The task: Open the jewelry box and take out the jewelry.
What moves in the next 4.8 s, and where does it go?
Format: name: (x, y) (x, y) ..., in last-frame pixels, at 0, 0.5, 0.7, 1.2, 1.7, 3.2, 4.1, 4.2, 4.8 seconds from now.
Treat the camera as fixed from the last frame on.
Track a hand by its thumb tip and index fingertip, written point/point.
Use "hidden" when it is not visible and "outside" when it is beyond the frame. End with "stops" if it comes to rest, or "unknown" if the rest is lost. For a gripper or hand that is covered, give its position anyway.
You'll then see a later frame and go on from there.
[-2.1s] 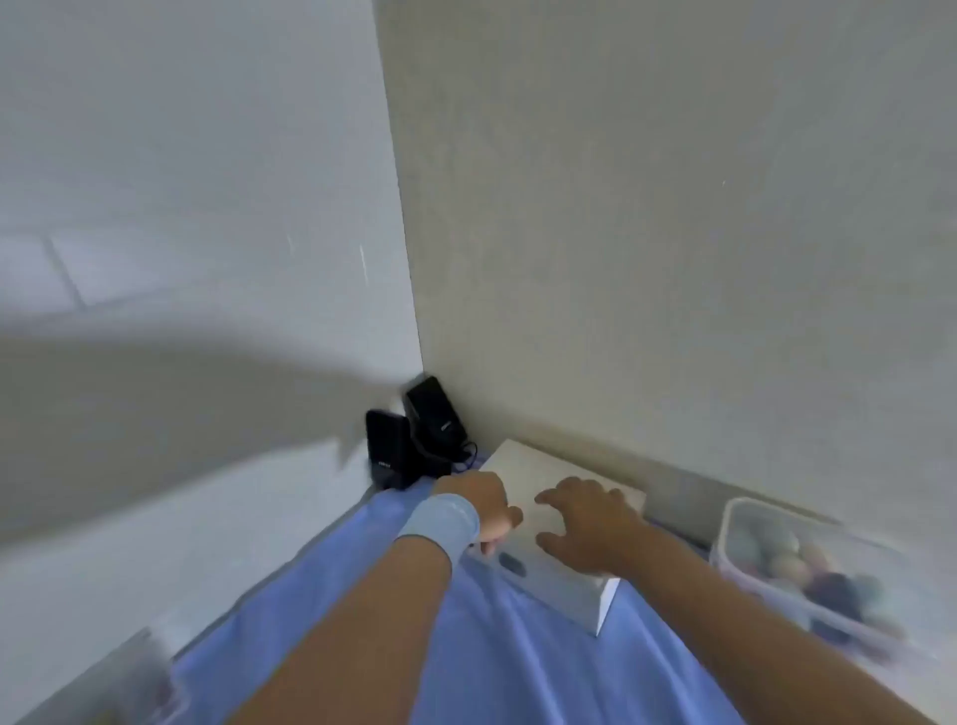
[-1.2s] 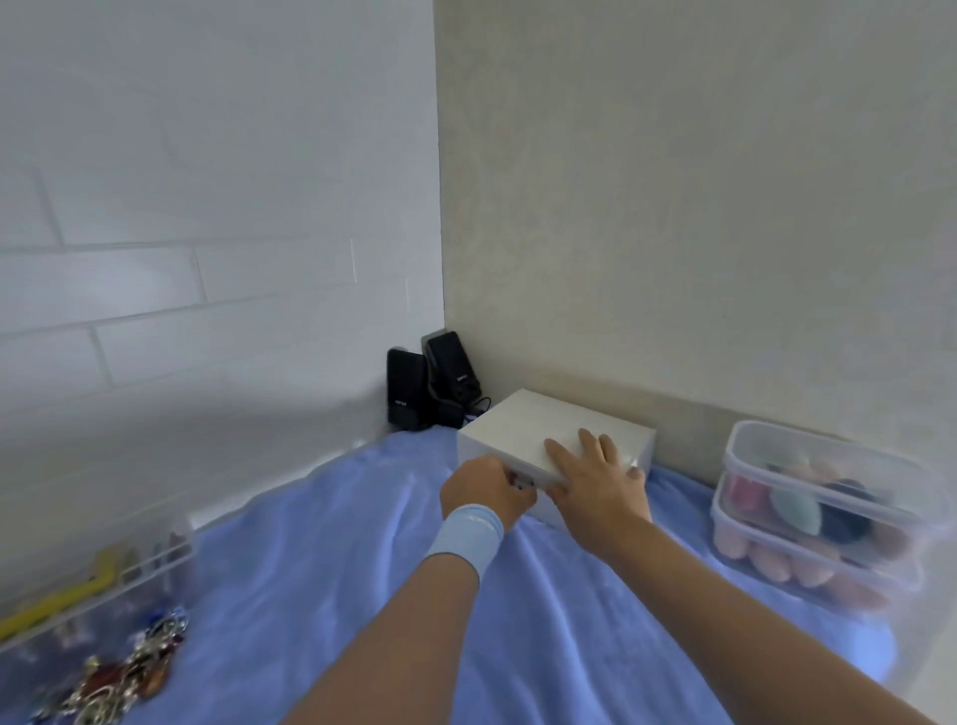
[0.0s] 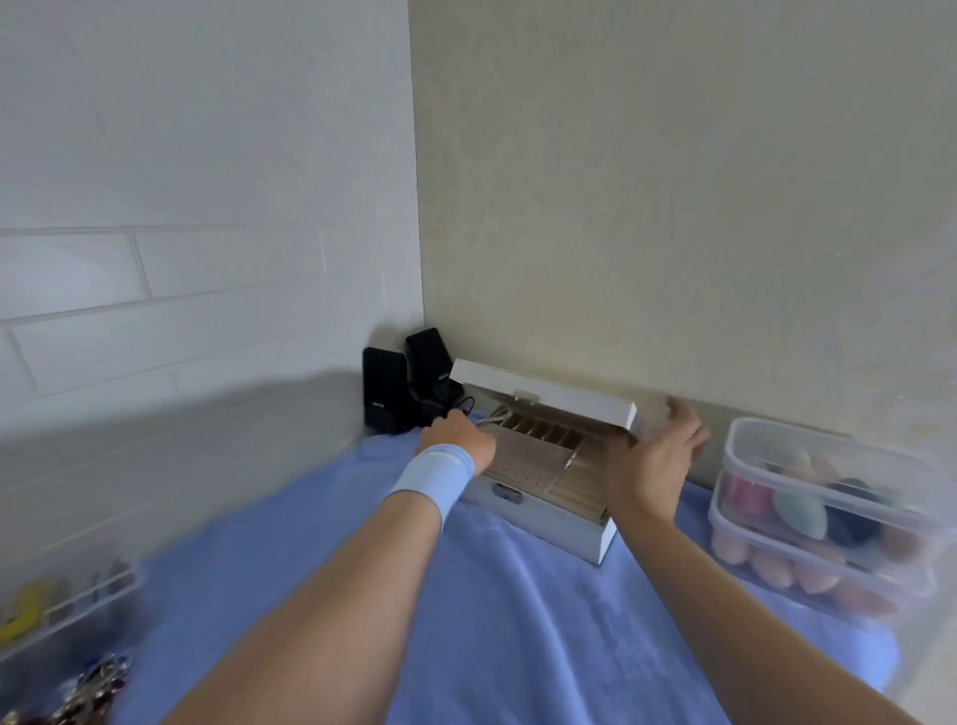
white jewelry box: (541, 466) (535, 436) (487, 423) (409, 471) (411, 455) (405, 446) stops
beige jewelry tray insert: (541, 460) (541, 460) (541, 460) (541, 460) (541, 460) (430, 486) (429, 473) (434, 501) (437, 509)
left hand: (474, 431)/(461, 429) (472, 391)/(466, 421) (427, 363)/(415, 395) (319, 433)/(295, 428) (352, 406)/(325, 381) (392, 460)/(384, 425) (405, 510)/(391, 404) (402, 550)/(395, 435) (424, 564)/(395, 441)
right hand: (622, 438)/(662, 402) (621, 390)/(637, 389) (571, 346)/(567, 370) (472, 358)/(479, 408) (461, 397)/(495, 373) (433, 436)/(425, 436) (434, 406)/(426, 407) (436, 433)/(430, 434) (473, 574)/(451, 465)

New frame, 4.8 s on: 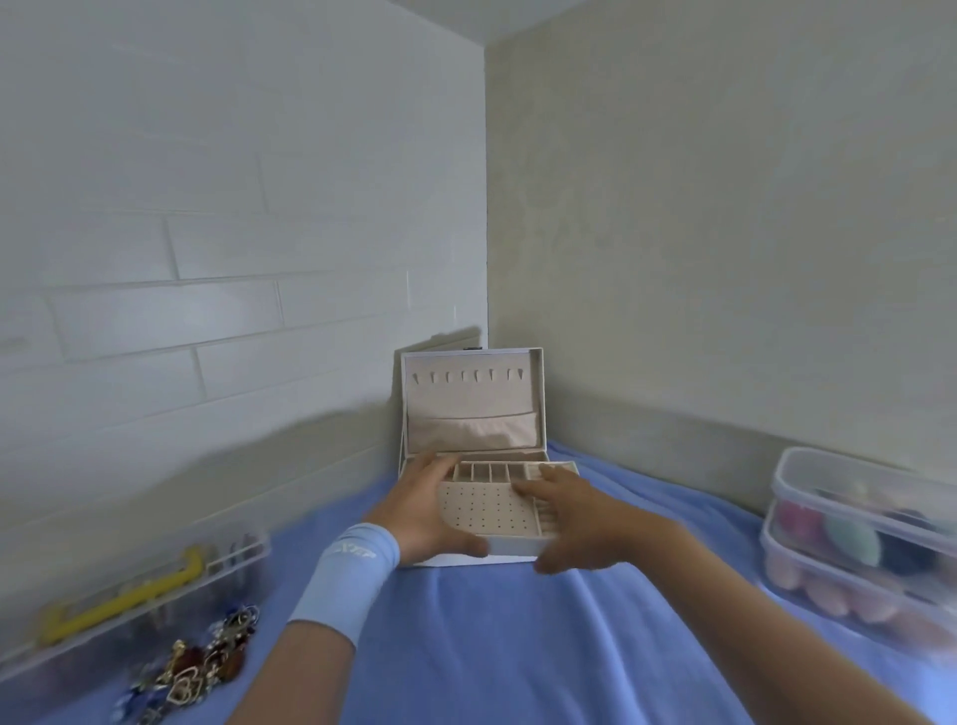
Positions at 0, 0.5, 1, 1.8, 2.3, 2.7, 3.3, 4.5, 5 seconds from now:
beige jewelry tray insert: (505, 508) (649, 467) (650, 526) (632, 523) (632, 523) (632, 523) (632, 523) (632, 523) (674, 542)
tangled chains with gold charms: hidden (433, 493) (433, 493) (433, 493) (427, 495) (432, 473) (446, 430) (477, 639) (477, 639)
left hand: (494, 554)/(467, 451) (574, 468)/(558, 423) (560, 520)/(564, 498) (419, 466)/(415, 444) (402, 450)/(410, 433) (420, 456)/(433, 434) (440, 428)/(441, 439) (537, 512)/(556, 515) (565, 534)/(579, 497)
right hand: (534, 570)/(515, 475) (643, 525)/(616, 444) (583, 551)/(576, 470) (441, 468)/(427, 467) (439, 488)/(443, 491) (433, 458)/(430, 461) (457, 406)/(455, 411) (572, 529)/(568, 544) (629, 600)/(617, 552)

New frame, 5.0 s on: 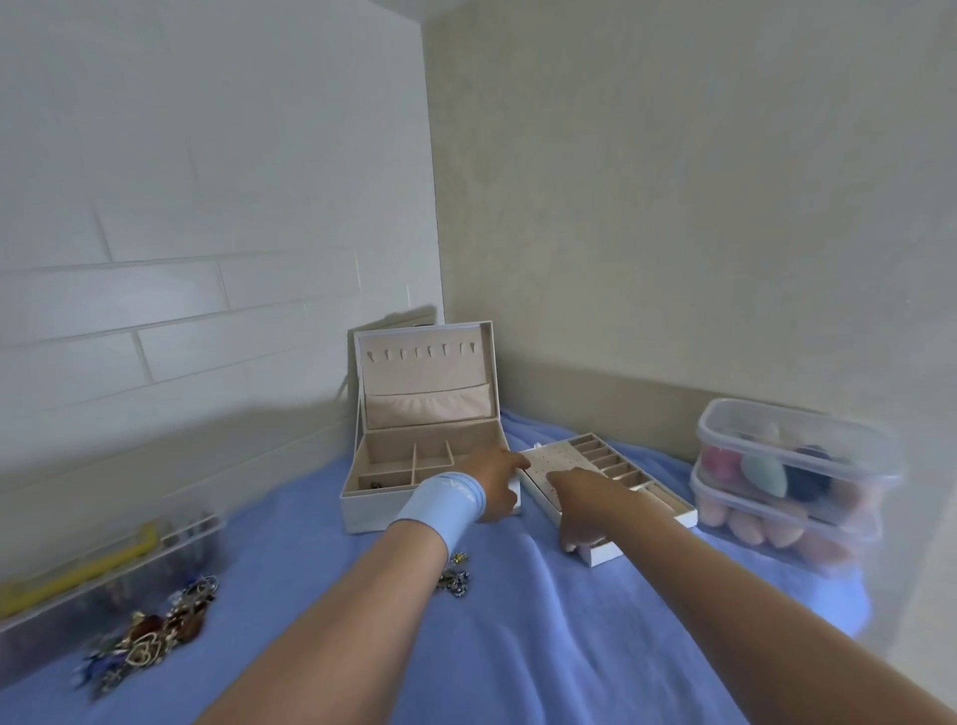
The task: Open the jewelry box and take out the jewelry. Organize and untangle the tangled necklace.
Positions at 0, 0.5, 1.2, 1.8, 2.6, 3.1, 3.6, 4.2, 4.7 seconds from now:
beige jewelry tray insert: (610, 490) (582, 422) (441, 435) (427, 451) (434, 458) stops
tangled chains with gold charms: (452, 578) (452, 578) (452, 578) (452, 578) (452, 578) (452, 578) (428, 583) (421, 592) (421, 592)
thin necklace with small pendant: hidden hidden hidden hidden hidden hidden hidden (444, 567) (416, 530)
left hand: (510, 490)/(525, 457) (481, 436)/(503, 380) (372, 461)/(381, 452) (373, 471)/(376, 460) (397, 437)/(391, 454) (380, 458)/(384, 452) (414, 597)/(403, 590) (415, 562)/(417, 577) (402, 530)/(405, 544)
right hand: (569, 544)/(560, 504) (566, 445)/(545, 415) (493, 454)/(437, 439) (434, 471)/(453, 440) (425, 446)/(426, 446) (414, 469)/(411, 460) (451, 591)/(438, 578) (458, 546)/(449, 551) (460, 492)/(441, 492)

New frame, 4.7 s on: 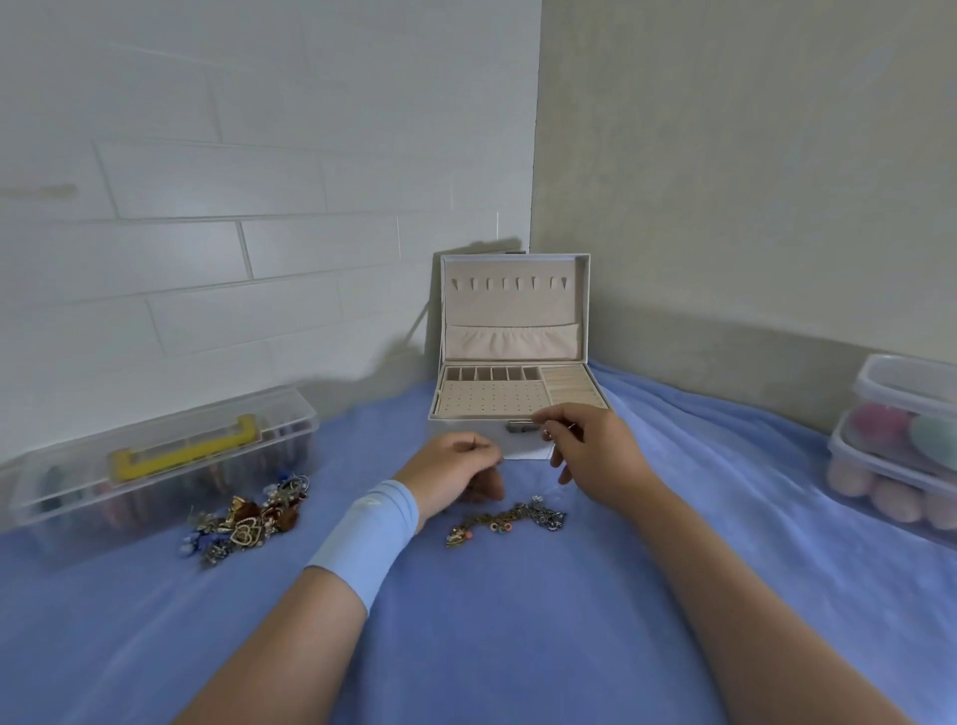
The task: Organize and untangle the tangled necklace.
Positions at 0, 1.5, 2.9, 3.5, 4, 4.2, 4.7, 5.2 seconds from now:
tangled chains with gold charms: (507, 520) (507, 520) (507, 520) (512, 515) (506, 517) (511, 512) (481, 561) (477, 563)
thin necklace with small pendant: (516, 453) (472, 470) hidden (533, 481) stops
left hand: (496, 454)/(500, 468) (413, 476)/(413, 483) (496, 491)/(506, 497) (517, 463)/(522, 459) (495, 488)/(490, 485) (503, 526)/(496, 521) (498, 521)/(485, 524) (444, 525)/(446, 527)
right hand: (557, 424)/(537, 422) (561, 438)/(562, 450) (550, 492)/(523, 493) (532, 458)/(528, 456) (534, 490)/(533, 496) (538, 524)/(532, 513) (532, 507)/(530, 508) (525, 499)/(524, 497)

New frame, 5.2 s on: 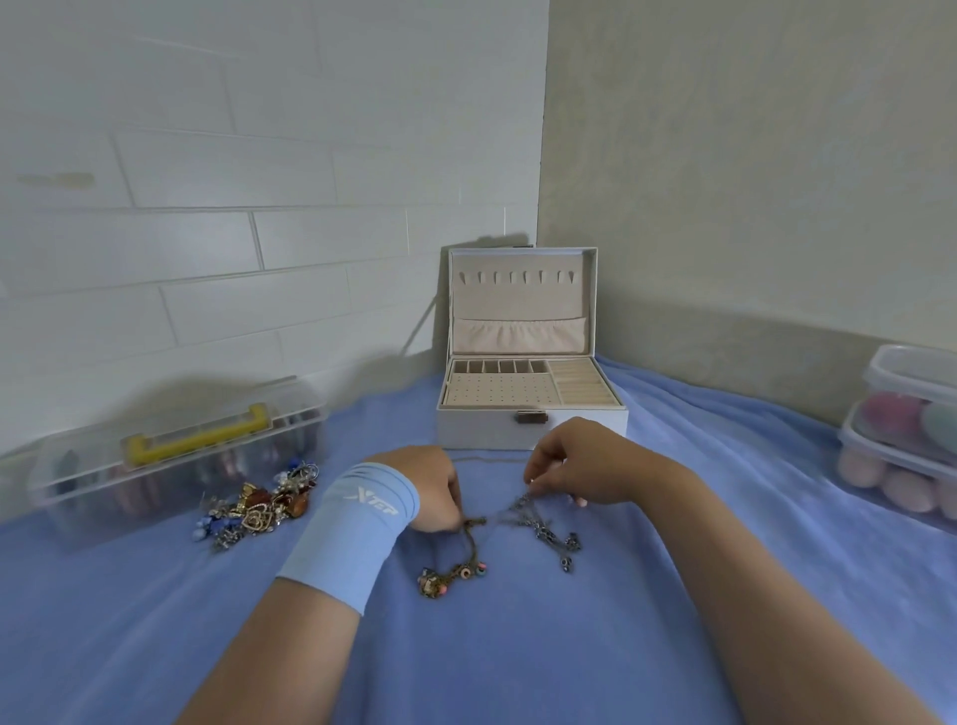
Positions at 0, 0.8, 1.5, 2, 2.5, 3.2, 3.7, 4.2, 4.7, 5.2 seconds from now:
tangled chains with gold charms: (486, 550) (485, 556) (479, 555) (479, 555) (475, 555) (468, 553) (467, 561) (465, 561) (463, 563) (456, 572)
thin silver necklace: (561, 544) (564, 537) (558, 520) (572, 488) (578, 438) (626, 433) (641, 505) (630, 516) stops
left hand: (453, 513)/(455, 514) (521, 524)/(524, 518) (508, 452)/(526, 458) (564, 482)/(573, 484) (557, 508)/(566, 497) (508, 487)/(518, 485) (524, 492)/(541, 495) (500, 461)/(505, 453) (488, 528)/(482, 532) (530, 543)/(524, 533)
right hand: (534, 487)/(532, 486) (543, 508)/(563, 506) (570, 482)/(587, 479) (577, 402)/(594, 419) (581, 352)/(620, 379) (581, 359)/(611, 389) (596, 521)/(605, 504) (563, 506)/(567, 506) (573, 532)/(584, 522) (583, 563)/(590, 555)

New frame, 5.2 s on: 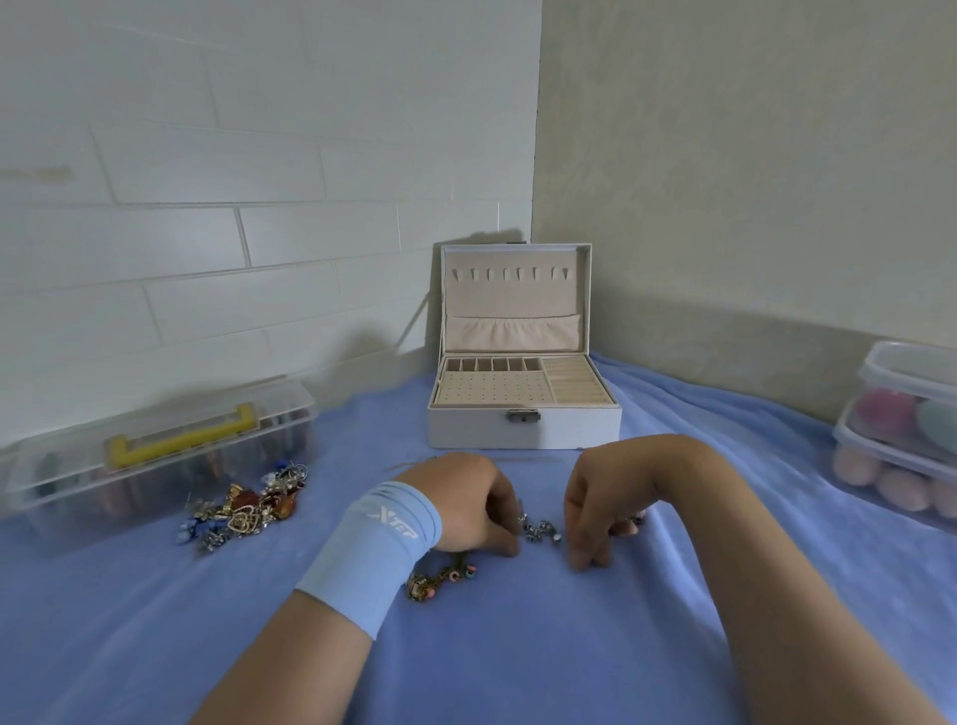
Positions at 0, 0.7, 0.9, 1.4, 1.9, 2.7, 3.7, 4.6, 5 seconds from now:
thin silver chain: (538, 529) (519, 532) (513, 533) (520, 516) (534, 496) (541, 441) (530, 434) (467, 498) (469, 494)
left hand: (520, 544)/(515, 534) (487, 548)/(478, 543) (478, 549)/(472, 545) (462, 555)/(471, 539) (502, 547)/(504, 530) (528, 450)/(535, 439) (477, 485)/(496, 466) (466, 505)/(454, 500) (451, 489)/(450, 498)
right hand: (574, 565)/(581, 556) (548, 539)/(538, 528) (559, 523)/(555, 514) (546, 460)/(546, 464) (563, 462)/(560, 466) (556, 403)/(557, 410) (584, 377)/(578, 383) (480, 497)/(477, 497) (494, 473)/(497, 478)

